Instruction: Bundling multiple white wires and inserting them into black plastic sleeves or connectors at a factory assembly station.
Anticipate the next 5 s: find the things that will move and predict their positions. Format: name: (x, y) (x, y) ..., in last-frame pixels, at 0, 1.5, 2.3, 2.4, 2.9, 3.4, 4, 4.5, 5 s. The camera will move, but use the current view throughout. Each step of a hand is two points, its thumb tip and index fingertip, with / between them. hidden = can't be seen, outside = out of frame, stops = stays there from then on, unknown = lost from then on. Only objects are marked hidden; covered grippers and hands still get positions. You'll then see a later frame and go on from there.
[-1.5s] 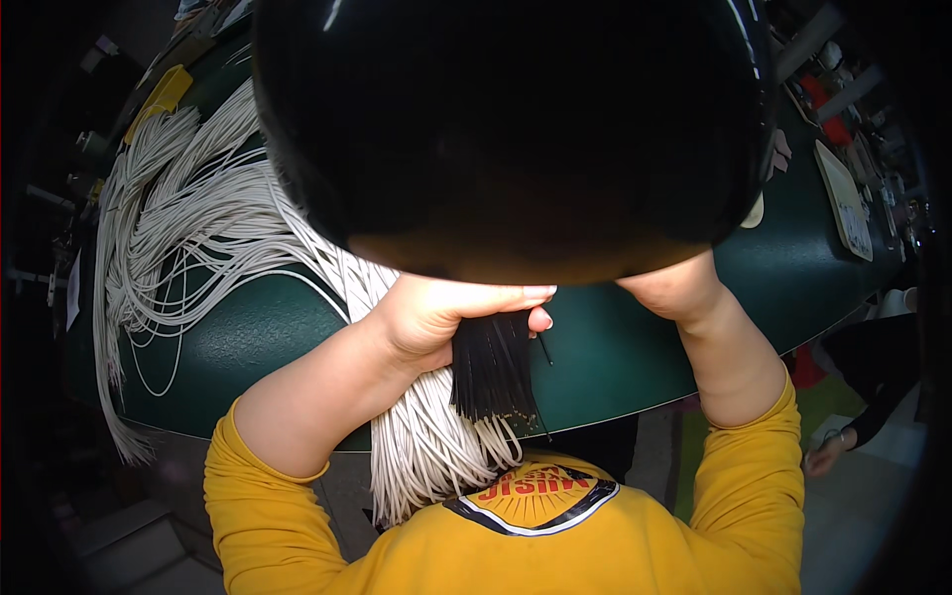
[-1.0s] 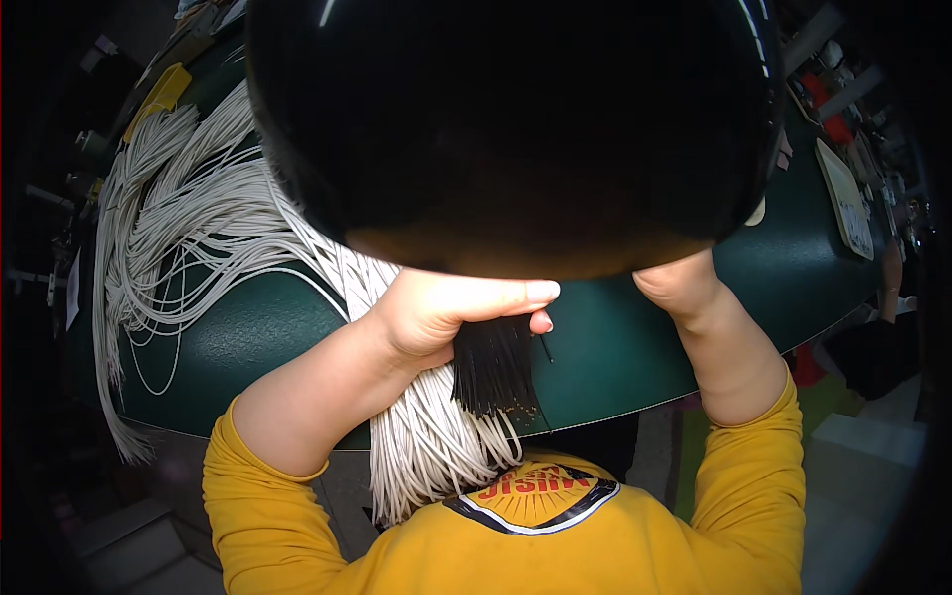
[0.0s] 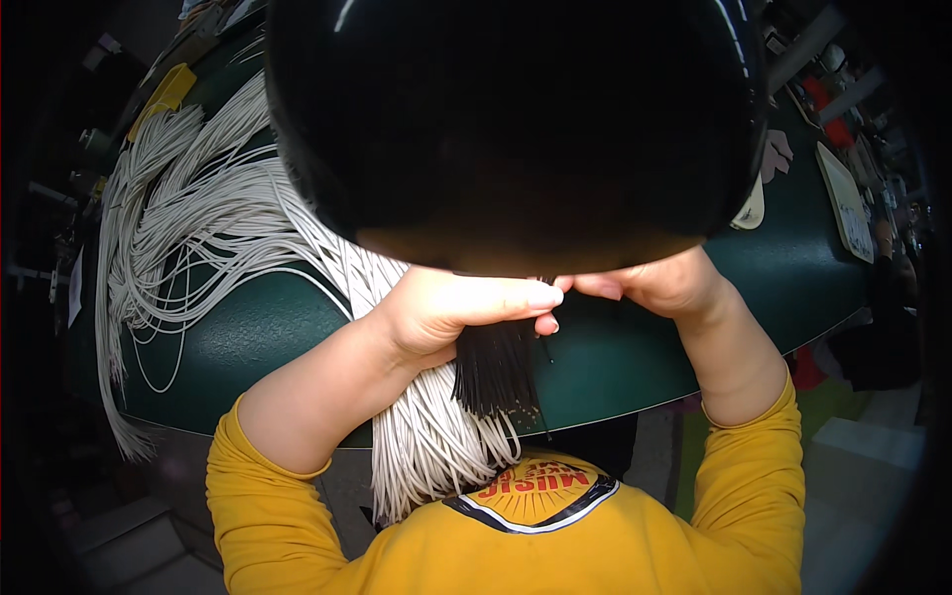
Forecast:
large bundle of short black wires: (495, 342) (492, 344) (498, 342) (500, 342) (499, 342) (495, 344) (494, 340) (492, 337) (438, 273)
left hand: (547, 295)/(549, 261) (528, 300)/(541, 271) (538, 291)/(528, 261) (539, 289)/(529, 260) (543, 292)/(533, 265) (538, 297)/(525, 276) (538, 295)/(524, 270) (527, 280)/(540, 246) (453, 205)/(451, 197)
right hand: (592, 244)/(553, 247) (568, 271)/(555, 248) (593, 230)/(571, 239) (600, 219)/(576, 218) (595, 237)/(567, 237) (581, 242)/(566, 199) (587, 228)/(575, 198) (553, 244)/(516, 239) (650, 147)/(625, 160)

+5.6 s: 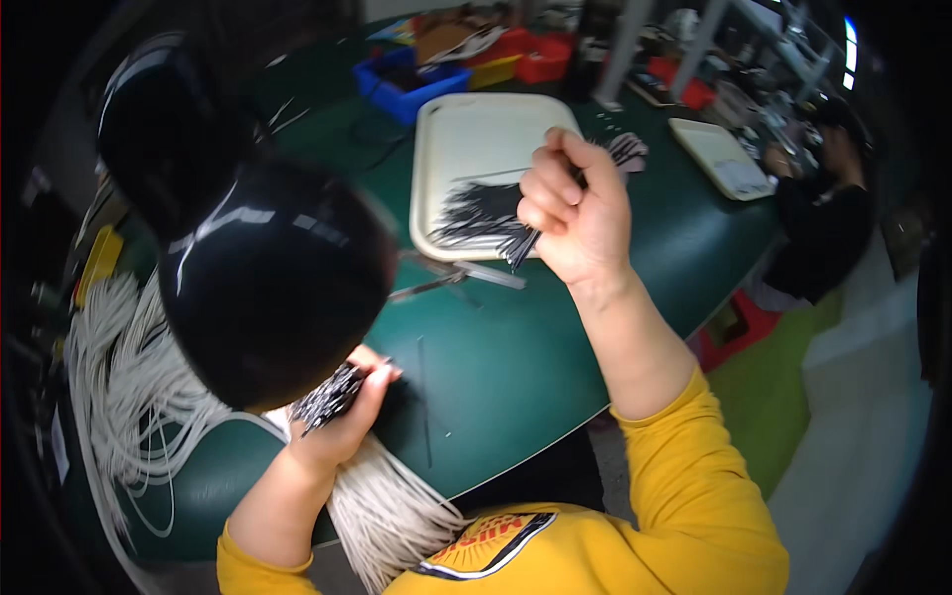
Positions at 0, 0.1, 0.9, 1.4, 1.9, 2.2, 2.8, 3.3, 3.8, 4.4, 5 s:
large bundle of short black wires: (335, 394) (328, 394) (381, 408) (387, 453) (408, 469) (406, 469) (406, 460) (400, 461) (397, 458) (394, 451) (389, 452)
small bunch of short black wires: (533, 226) (653, 204) hidden hidden hidden hidden hidden hidden hidden hidden hidden
left hand: (380, 376)/(362, 361) (377, 375)/(363, 365) (377, 356)/(387, 348) (381, 382)/(382, 362) (397, 385)/(406, 349) (395, 398)/(408, 350) (398, 383)/(395, 367) (392, 402)/(398, 357) (394, 383)/(396, 364) (392, 385)/(394, 361) (392, 393)/(384, 374)
right hand: (578, 136)/(574, 163) (771, 153)/(752, 181) (428, 268)/(425, 255) (385, 355)/(373, 346) (403, 353)/(388, 356) (420, 322)/(410, 309) (412, 327)/(414, 317) (417, 303)/(413, 328) (410, 317)/(392, 335) (389, 359)/(385, 368) (392, 367)/(395, 371)

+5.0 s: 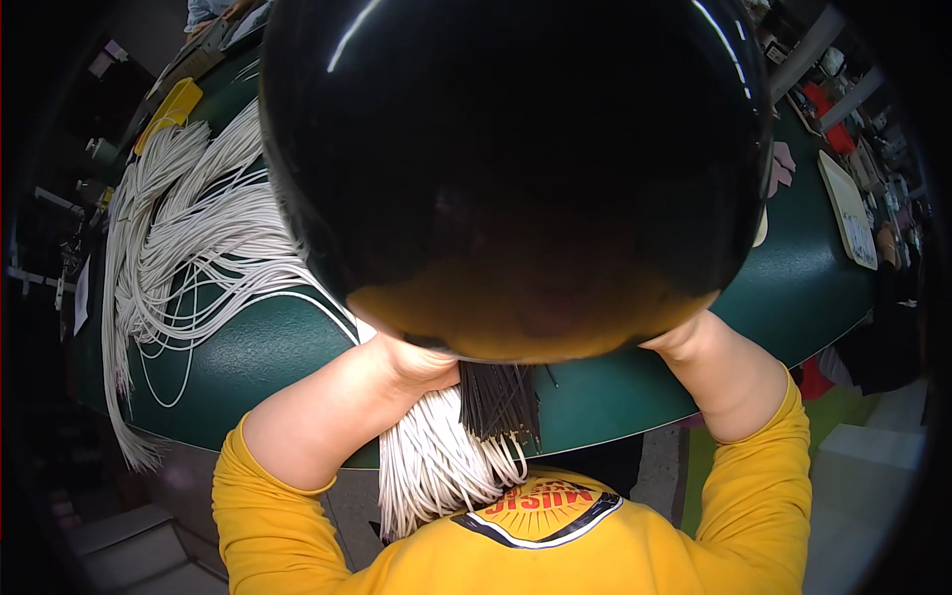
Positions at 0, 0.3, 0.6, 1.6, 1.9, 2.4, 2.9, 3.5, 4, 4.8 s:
large bundle of short black wires: (497, 390) (491, 388) (488, 360) (478, 330) (484, 300) (489, 326) (503, 350) (487, 370) (503, 372) (495, 377)
left hand: (526, 319)/(521, 294) (515, 303)/(522, 286) (478, 281)/(484, 274) (442, 228)/(487, 231) (501, 247)/(514, 251) (490, 252)/(494, 240) (547, 304)/(554, 289) (521, 310)/(537, 284) (538, 311)/(551, 283) (529, 312)/(522, 302)
right hand: (548, 290)/(546, 296) (609, 197)/(585, 230) (634, 167)/(613, 185) (674, 188)/(670, 195) (689, 168)/(680, 163) (683, 138)/(672, 126) (536, 265)/(541, 255) (571, 253)/(540, 254) (614, 228)/(582, 209) (595, 237)/(557, 240)

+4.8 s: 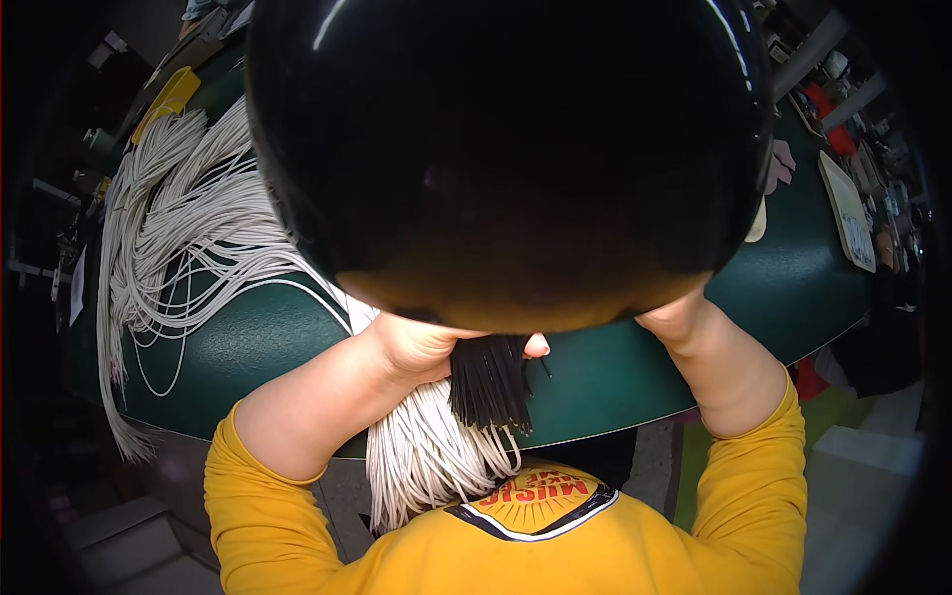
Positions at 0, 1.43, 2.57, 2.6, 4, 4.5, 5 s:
left hand: (524, 301)/(518, 291) (536, 320)/(549, 278) (518, 280)/(522, 256) (516, 281)/(520, 257) (525, 310)/(530, 274) (526, 303)/(521, 272) (514, 311)/(517, 285)
right hand: (593, 224)/(554, 227) (580, 236)/(562, 239) (578, 226)/(565, 190) (580, 225)/(565, 190) (551, 232)/(536, 263) (604, 196)/(559, 219) (553, 255)/(536, 264)

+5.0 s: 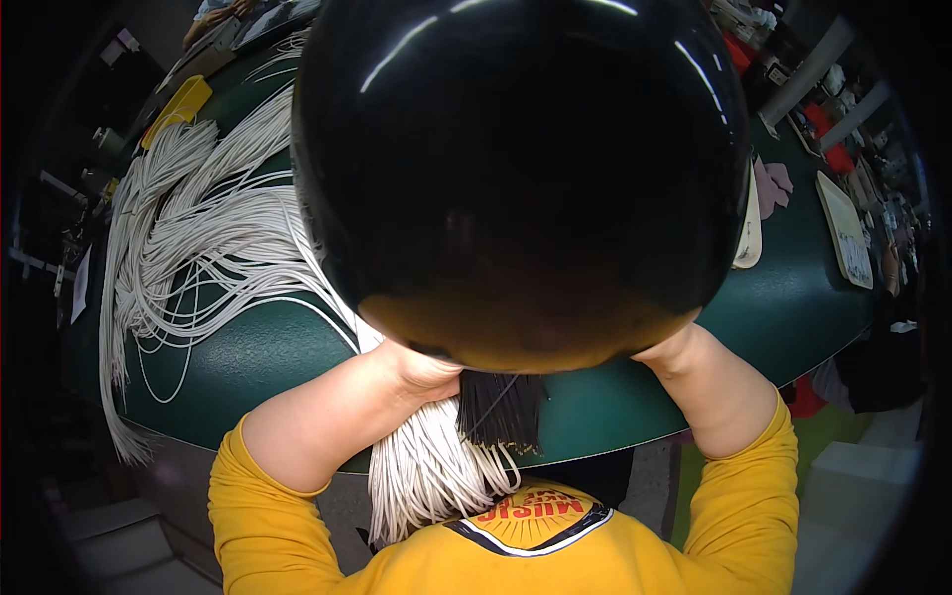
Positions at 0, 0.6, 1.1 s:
large bundle of short black wires: (498, 402) (504, 399) (499, 369)
left hand: (521, 334)/(524, 308) (512, 338)/(543, 297) (531, 315)/(541, 301)
right hand: (561, 283)/(543, 290) (571, 280)/(559, 303) (669, 167)/(644, 179)

